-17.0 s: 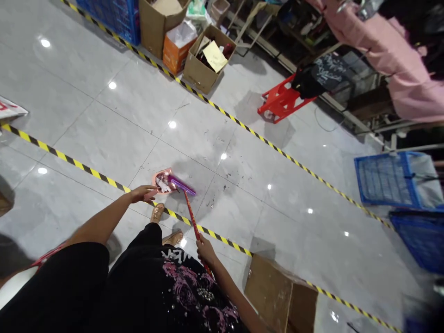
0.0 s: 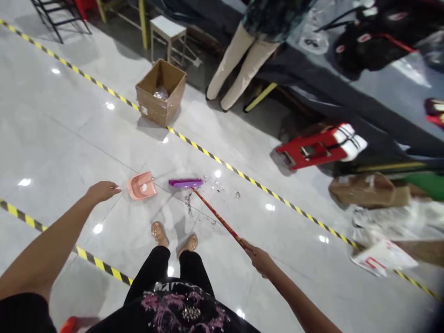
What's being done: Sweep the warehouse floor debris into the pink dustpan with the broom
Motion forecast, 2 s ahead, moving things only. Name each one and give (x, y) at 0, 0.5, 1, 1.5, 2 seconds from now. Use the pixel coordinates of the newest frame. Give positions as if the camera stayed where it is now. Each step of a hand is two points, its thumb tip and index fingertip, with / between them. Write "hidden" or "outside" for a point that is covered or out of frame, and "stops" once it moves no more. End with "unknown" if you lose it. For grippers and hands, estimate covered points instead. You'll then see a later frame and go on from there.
purple broom with red handle: (188, 184) (215, 149) (185, 170) (197, 182) (236, 143)
pink long-handled dustpan: (142, 187) (192, 199) (168, 208) (172, 208) (192, 198)
left hand: (121, 190)/(116, 188) (173, 202)/(169, 202) (148, 223)/(142, 223) (149, 224)/(143, 224) (171, 211)/(165, 213)
right hand: (247, 247)/(240, 238) (230, 190)/(226, 184) (234, 223)/(226, 214) (251, 231)/(242, 220) (255, 184)/(251, 178)

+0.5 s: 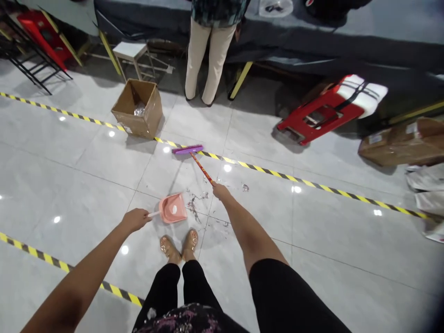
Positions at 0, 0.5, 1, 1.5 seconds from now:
purple broom with red handle: (189, 151) (161, 180) (178, 189) (211, 139)
pink long-handled dustpan: (173, 209) (147, 225) (152, 224) (174, 208)
left hand: (149, 218)/(148, 219) (122, 247)/(120, 248) (124, 248)/(122, 248) (147, 229)/(145, 231)
right hand: (215, 189)/(212, 183) (223, 227)/(215, 218) (244, 233)/(234, 221) (242, 177)/(238, 171)

